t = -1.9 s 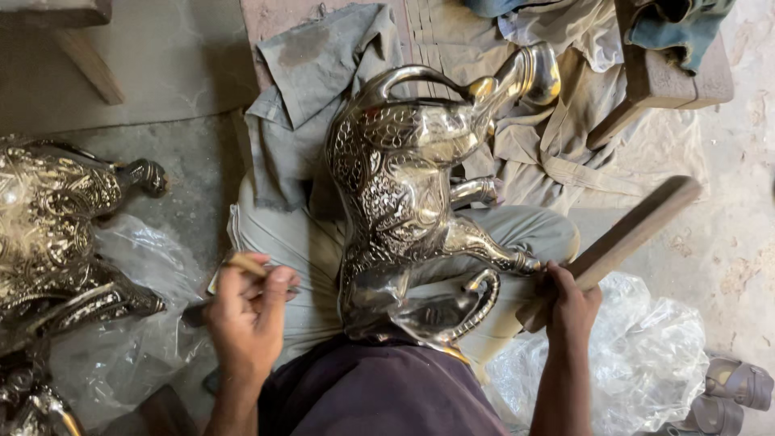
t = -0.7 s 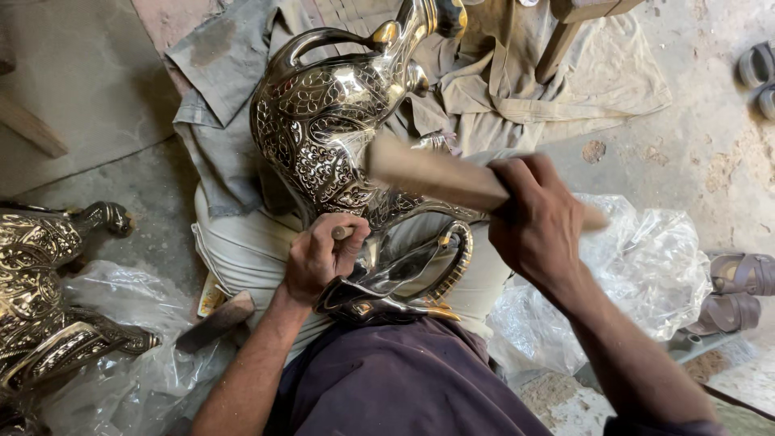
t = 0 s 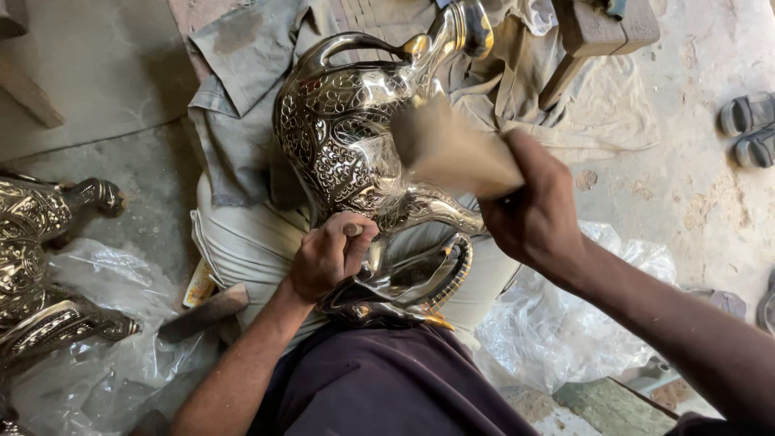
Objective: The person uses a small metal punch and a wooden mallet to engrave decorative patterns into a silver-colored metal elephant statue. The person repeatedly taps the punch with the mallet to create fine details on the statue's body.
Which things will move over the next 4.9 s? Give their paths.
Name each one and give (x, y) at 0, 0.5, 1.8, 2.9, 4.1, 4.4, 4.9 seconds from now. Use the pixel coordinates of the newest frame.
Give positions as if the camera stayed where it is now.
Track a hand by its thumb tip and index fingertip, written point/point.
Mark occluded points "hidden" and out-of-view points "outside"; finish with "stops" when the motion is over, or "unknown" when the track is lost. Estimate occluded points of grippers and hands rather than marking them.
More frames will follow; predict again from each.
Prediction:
wooden mallet stick: (472, 160) (497, 179) (524, 125) (522, 168) (527, 171) (476, 143) (489, 183)
right hand: (486, 185)/(490, 164) (470, 172)/(470, 167) (474, 185)/(482, 162) (498, 156)/(505, 155) (497, 153)/(504, 152) (501, 184)/(507, 167) (507, 185)/(497, 159)

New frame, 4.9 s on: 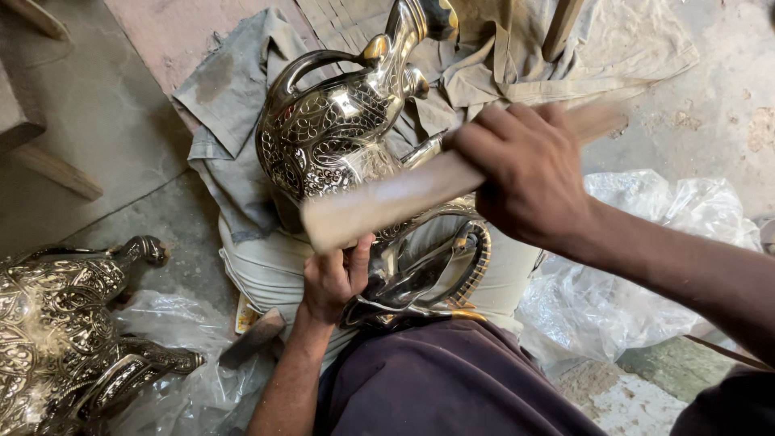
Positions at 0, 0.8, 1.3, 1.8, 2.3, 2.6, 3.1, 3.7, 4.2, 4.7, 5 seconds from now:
wooden mallet stick: (460, 173) (472, 180) (434, 189) (495, 142) (460, 171) (410, 187) (411, 182) (470, 158) (490, 163) (545, 192) (550, 127)
small metal punch: hidden hidden (338, 251) (335, 256) (338, 257) (339, 258) (336, 258) (301, 261) (270, 265) (277, 278) (319, 248)
left hand: (368, 240)/(352, 228) (364, 243)/(350, 230) (357, 244)/(343, 237) (358, 244)/(337, 242) (356, 255)/(341, 243) (358, 251)/(339, 245) (354, 254)/(336, 247) (354, 254)/(342, 242) (277, 258)/(265, 256) (298, 274)/(271, 263) (344, 254)/(325, 239)
right hand: (482, 171)/(460, 148) (480, 174)/(459, 159) (459, 208)/(460, 187) (466, 128)/(467, 129) (425, 159)/(433, 158) (449, 174)/(433, 160) (447, 170)/(431, 152) (431, 163)/(441, 150) (478, 164)/(464, 143) (516, 236)/(535, 234) (492, 226)/(525, 188)

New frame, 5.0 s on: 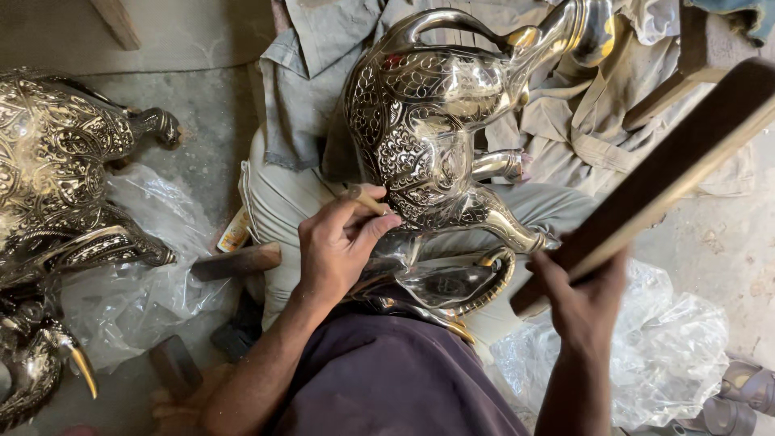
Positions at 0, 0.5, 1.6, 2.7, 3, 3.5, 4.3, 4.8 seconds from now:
wooden mallet stick: (648, 188) (497, 115) (429, 154) (461, 129) (461, 172) (356, 153) (339, 146) (431, 114)
small metal punch: (371, 203) (385, 209) (395, 195) (364, 197) hidden hidden hidden (376, 194)
left hand: (393, 220)/(380, 197) (400, 223)/(388, 206) (399, 215)/(392, 191) (386, 207)/(369, 194) (390, 211)/(372, 203) (384, 206)/(373, 195) (381, 205)/(373, 192) (388, 209)/(376, 185)
right hand: (543, 255)/(587, 232) (531, 206)/(562, 142) (495, 224)/(516, 186) (529, 171)/(545, 166) (489, 162)/(497, 157) (477, 160)/(467, 147) (467, 169)/(470, 150) (466, 178)/(475, 153)

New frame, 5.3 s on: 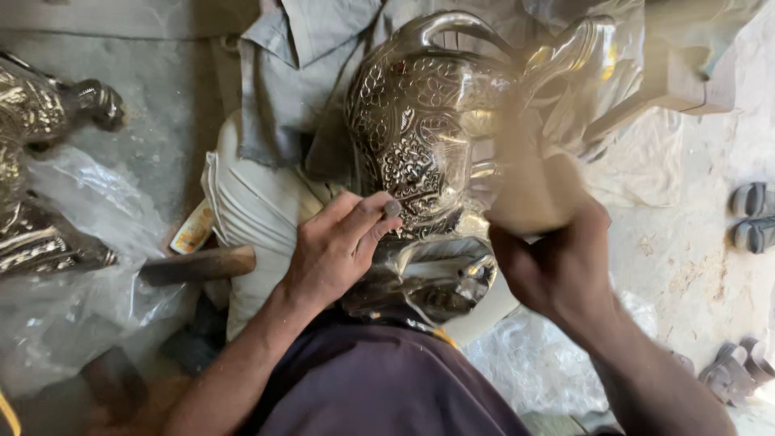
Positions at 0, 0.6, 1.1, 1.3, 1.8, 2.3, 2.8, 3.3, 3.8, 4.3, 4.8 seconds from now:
wooden mallet stick: (539, 163) (468, 137) (494, 144) (480, 155) (417, 177) (452, 186) (477, 194) (485, 196) (492, 196) (474, 196) (629, 171)
small metal punch: (392, 211) (357, 197) (367, 203) (368, 214) (373, 212) (378, 210) (379, 210) hidden hidden hidden (415, 192)
left hand: (396, 224)/(390, 200) (382, 209)/(366, 189) (388, 216)/(371, 201) (392, 224)/(374, 210) (388, 222)/(372, 206) (389, 223)/(376, 209) (389, 223)/(376, 211) (396, 224)/(384, 208) (398, 221)/(390, 201) (406, 227)/(407, 199) (407, 225)/(417, 192)
right hand: (506, 191)/(516, 150) (520, 143)/(519, 137) (524, 135)/(533, 129) (517, 158)/(517, 156) (510, 195)/(500, 164) (528, 203)/(516, 176) (533, 191)/(521, 177) (546, 207)/(540, 202) (547, 224)/(547, 211) (543, 243)/(537, 219) (510, 232)/(521, 228)

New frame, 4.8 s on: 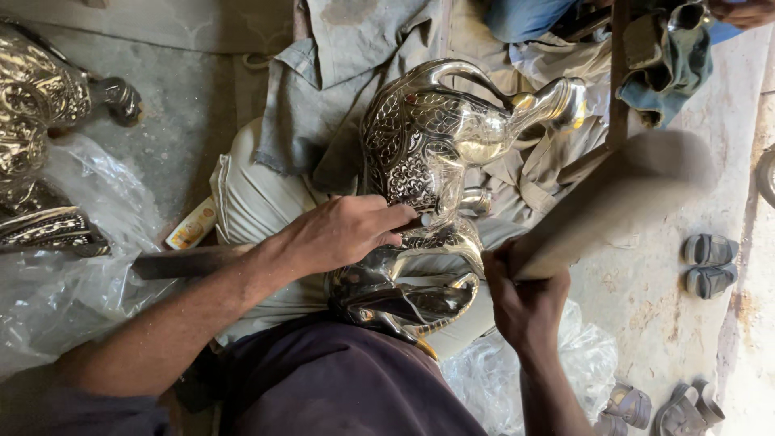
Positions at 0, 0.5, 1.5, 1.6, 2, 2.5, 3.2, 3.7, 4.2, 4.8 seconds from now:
wooden mallet stick: (593, 212) (457, 230) (468, 170) (501, 183) (434, 205) (501, 176) (551, 211) (517, 232) (547, 237) (543, 199)
small metal punch: (412, 216) (403, 214) (384, 210) (386, 210) (389, 219) (403, 216) (413, 226) (419, 228) (353, 193) (357, 212)
left hand: (402, 244)/(414, 215) (399, 233)/(432, 218) (388, 236)/(384, 212) (389, 236)/(387, 207) (392, 240)/(389, 216) (394, 241)/(401, 208) (395, 238)/(412, 217) (393, 222)/(416, 217) (365, 211)/(353, 197) (374, 227)/(358, 199)
right hand: (493, 258)/(502, 255) (492, 265)/(501, 254) (479, 237)/(512, 224) (471, 246)/(497, 229) (502, 254)/(514, 244) (477, 259)/(518, 249) (474, 282)/(511, 272) (483, 275)/(522, 268) (534, 285)/(567, 282) (544, 190)/(526, 154)

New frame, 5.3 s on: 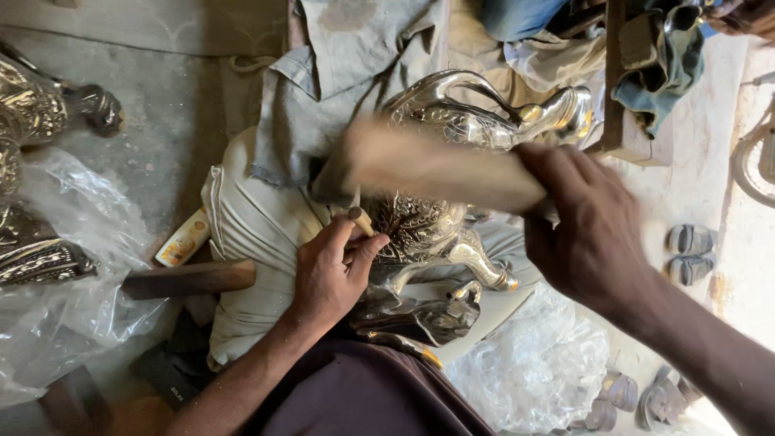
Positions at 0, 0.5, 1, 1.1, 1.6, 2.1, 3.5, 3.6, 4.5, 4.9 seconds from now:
wooden mallet stick: (460, 173) (513, 143) (535, 193) (526, 120) (529, 201) (539, 214) (555, 257) (593, 234) (535, 270) (538, 267)
small metal punch: (362, 223) (366, 221) (369, 227) (367, 222) (371, 224) (374, 228) (410, 238) (419, 237) (411, 244) (420, 244)
left hand: (384, 239)/(368, 221) (387, 236)/(371, 222) (387, 239)/(372, 230) (385, 240)/(373, 222) (389, 242)/(371, 234) (388, 240)/(376, 229) (409, 251)/(428, 223) (407, 253)/(426, 221) (409, 251)/(435, 229) (403, 237)/(440, 231)
right hand: (534, 195)/(517, 153) (532, 202)/(533, 150) (542, 187)/(517, 168) (525, 196)/(546, 134) (558, 207)/(534, 173) (554, 213)/(526, 185) (568, 261)/(564, 249) (545, 263)/(565, 252) (555, 279)/(550, 265) (559, 282)/(557, 263)

